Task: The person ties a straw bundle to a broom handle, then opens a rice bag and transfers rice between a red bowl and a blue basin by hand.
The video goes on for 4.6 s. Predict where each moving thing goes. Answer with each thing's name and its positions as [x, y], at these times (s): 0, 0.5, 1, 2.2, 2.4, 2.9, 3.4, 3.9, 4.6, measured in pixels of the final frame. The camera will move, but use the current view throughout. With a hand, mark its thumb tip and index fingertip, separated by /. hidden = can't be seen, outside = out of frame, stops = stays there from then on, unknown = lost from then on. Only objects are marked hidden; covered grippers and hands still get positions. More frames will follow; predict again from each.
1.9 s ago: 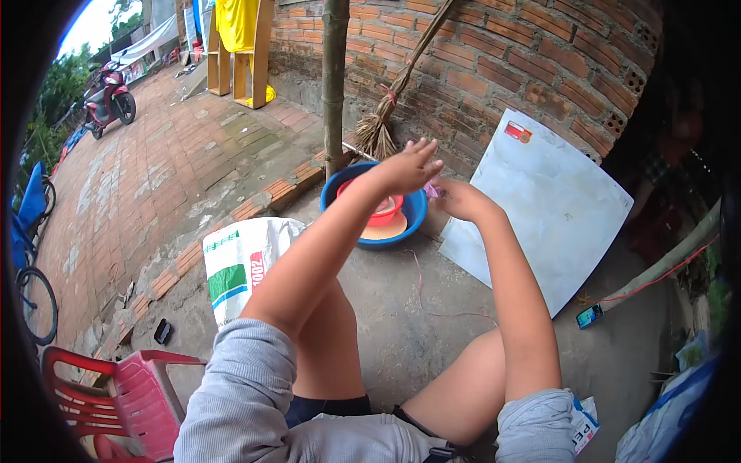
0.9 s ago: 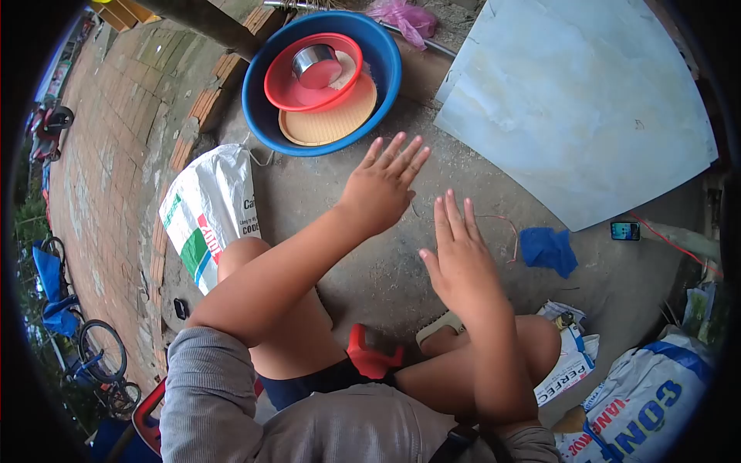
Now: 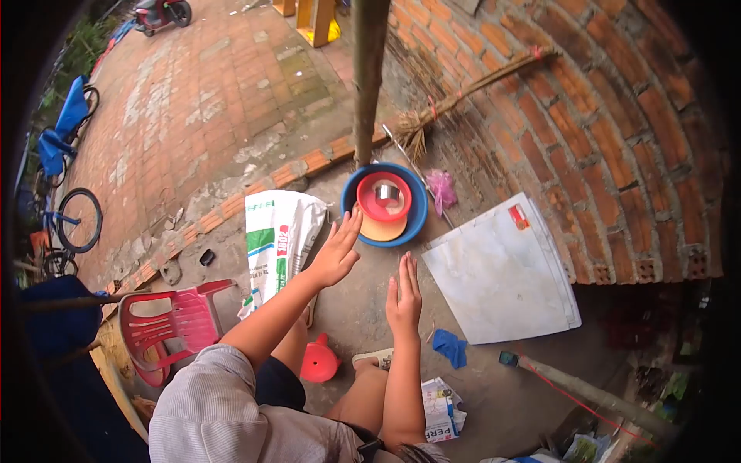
straw broom: [463, 95] [463, 95] [463, 95] [463, 95] [491, 51] [478, 70] [543, 28] [438, 127] [234, 253]

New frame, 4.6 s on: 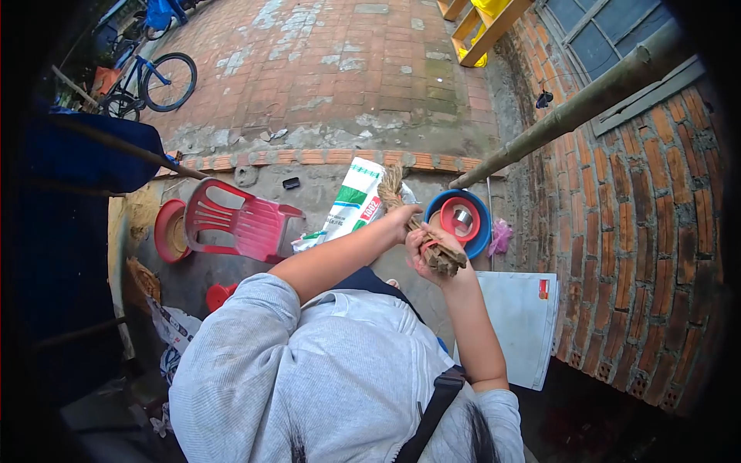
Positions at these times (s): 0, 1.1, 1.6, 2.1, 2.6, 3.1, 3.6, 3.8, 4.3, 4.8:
straw broom: [415, 222] [398, 210] [372, 200] [399, 242] [387, 246] [400, 318] [413, 317] [403, 283] [405, 331] [441, 340]
left hand: [421, 209]/[417, 219] [387, 218]/[386, 218] [380, 196]/[381, 196] [406, 242]/[403, 243] [391, 257]/[387, 249] [404, 359]/[401, 337] [418, 361]/[411, 359] [410, 324]/[407, 326] [416, 374]/[410, 374] [456, 365]/[447, 374]
right hand: [424, 223]/[416, 230] [378, 230]/[377, 235] [375, 219]/[368, 224] [397, 246]/[388, 252] [385, 267]/[374, 272] [405, 378]/[393, 376] [417, 381]/[404, 379] [415, 348]/[405, 348] [418, 394]/[413, 386] [466, 382]/[462, 379]

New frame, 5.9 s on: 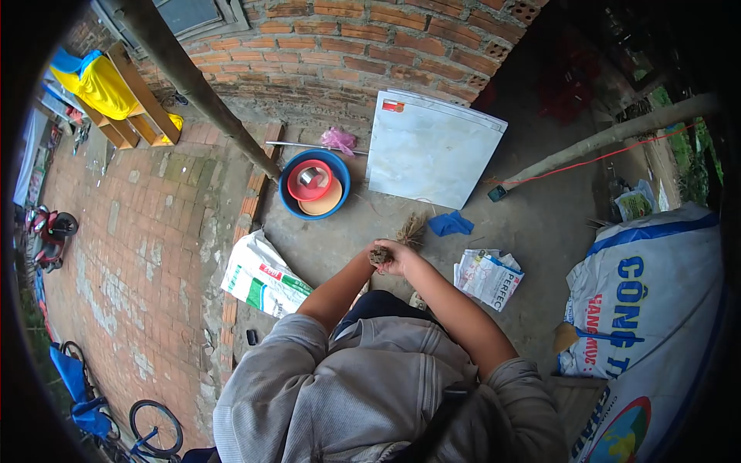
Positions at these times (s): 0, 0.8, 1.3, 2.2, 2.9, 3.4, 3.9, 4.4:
straw broom: [391, 245] [424, 248] [382, 251] [460, 295] [418, 335] [478, 290] [530, 255] [510, 238]
blue cloth: [450, 223] [450, 223] [450, 223] [450, 223] [450, 223] [450, 223] [486, 229] [519, 234]
left hand: [391, 240]/[402, 247] [433, 254]/[434, 261] [380, 256]/[382, 263] [461, 295]/[461, 299] [419, 320]/[421, 321] [469, 288]/[470, 291] [534, 263]/[534, 268] [505, 244]/[507, 247]
right hand: [374, 239]/[372, 244] [413, 256]/[409, 262] [353, 256]/[352, 264] [469, 313]/[465, 320] [454, 348]/[451, 351] [495, 302]/[489, 309] [545, 268]/[539, 271] [513, 242]/[510, 247]

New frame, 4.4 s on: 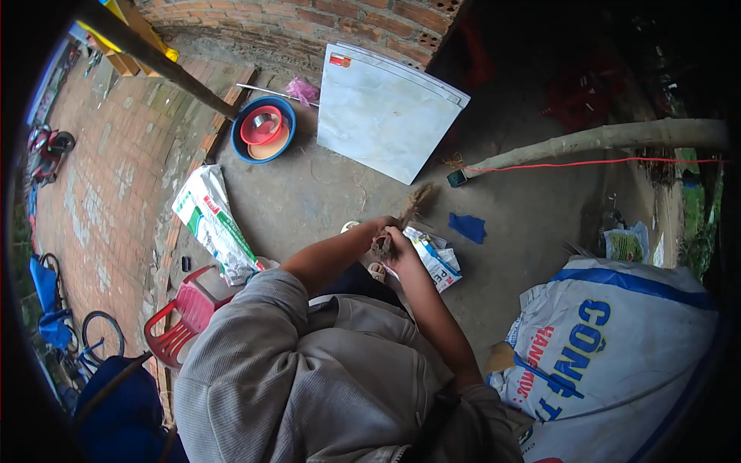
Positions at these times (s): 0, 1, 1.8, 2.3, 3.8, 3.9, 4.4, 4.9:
straw broom: [401, 222] [366, 259] [217, 170] [243, 154] [177, 187] [169, 193] [186, 196] [244, 181]
right hand: [386, 226]/[378, 232] [359, 247]/[356, 251] [217, 162]/[218, 168] [234, 144]/[234, 152] [159, 184]/[157, 189] [151, 189]/[151, 196] [182, 191]/[183, 200] [255, 173]/[252, 184]

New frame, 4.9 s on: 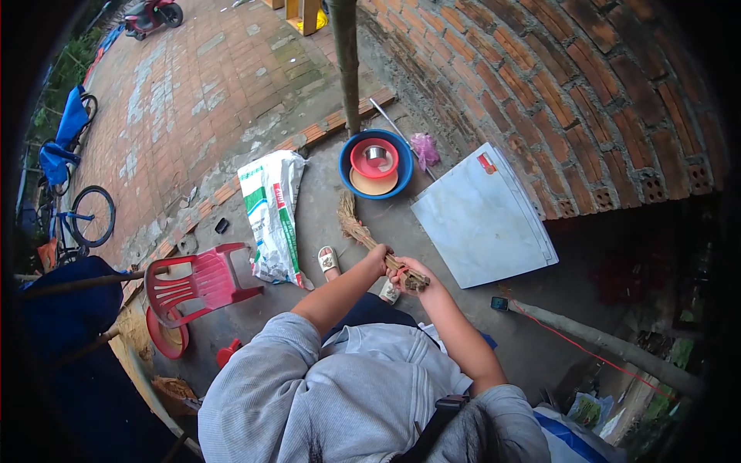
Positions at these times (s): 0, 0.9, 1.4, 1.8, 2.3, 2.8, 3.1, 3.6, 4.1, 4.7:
straw broom: [373, 245] [385, 263] [432, 263] [401, 259] [386, 261] [376, 248] [295, 240] [318, 228] [368, 249] [414, 333]
left hand: [391, 249]/[394, 252] [387, 248]/[394, 253] [429, 259]/[434, 266] [400, 249]/[407, 254] [401, 256]/[404, 260] [380, 236]/[384, 239] [308, 229]/[314, 230] [344, 229]/[350, 234] [378, 243]/[381, 250] [425, 333]/[428, 337]
right hand: [397, 257]/[389, 265] [406, 266]/[403, 274] [435, 274]/[429, 282] [404, 265]/[398, 274] [410, 267]/[401, 276] [370, 244]/[366, 248] [296, 234]/[291, 239] [336, 228]/[327, 235] [370, 252]/[360, 257] [431, 336]/[413, 333]

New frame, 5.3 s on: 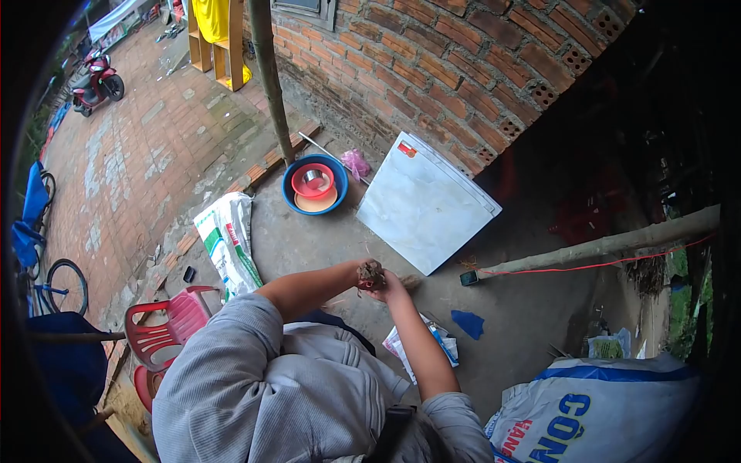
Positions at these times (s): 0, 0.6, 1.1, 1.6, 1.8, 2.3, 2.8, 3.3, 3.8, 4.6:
straw broom: [375, 275] [375, 270] [405, 303] [358, 269] [362, 268] [375, 299] [312, 232] [344, 254] [302, 233] [284, 291]
left hand: [385, 271]/[387, 276] [392, 269]/[396, 277] [410, 298]/[411, 305] [378, 273]/[385, 279] [387, 277]/[393, 283] [375, 290]/[378, 297] [322, 233]/[327, 240] [348, 249]/[350, 254] [308, 233]/[313, 237] [282, 285]/[294, 292]
right hand: [379, 267]/[366, 264] [384, 266]/[371, 264] [407, 294]/[394, 287] [374, 268]/[366, 266] [375, 271]/[365, 273] [370, 286]/[358, 289] [323, 238]/[315, 242] [342, 248]/[333, 247] [312, 239]/[305, 242] [291, 287]/[283, 281]

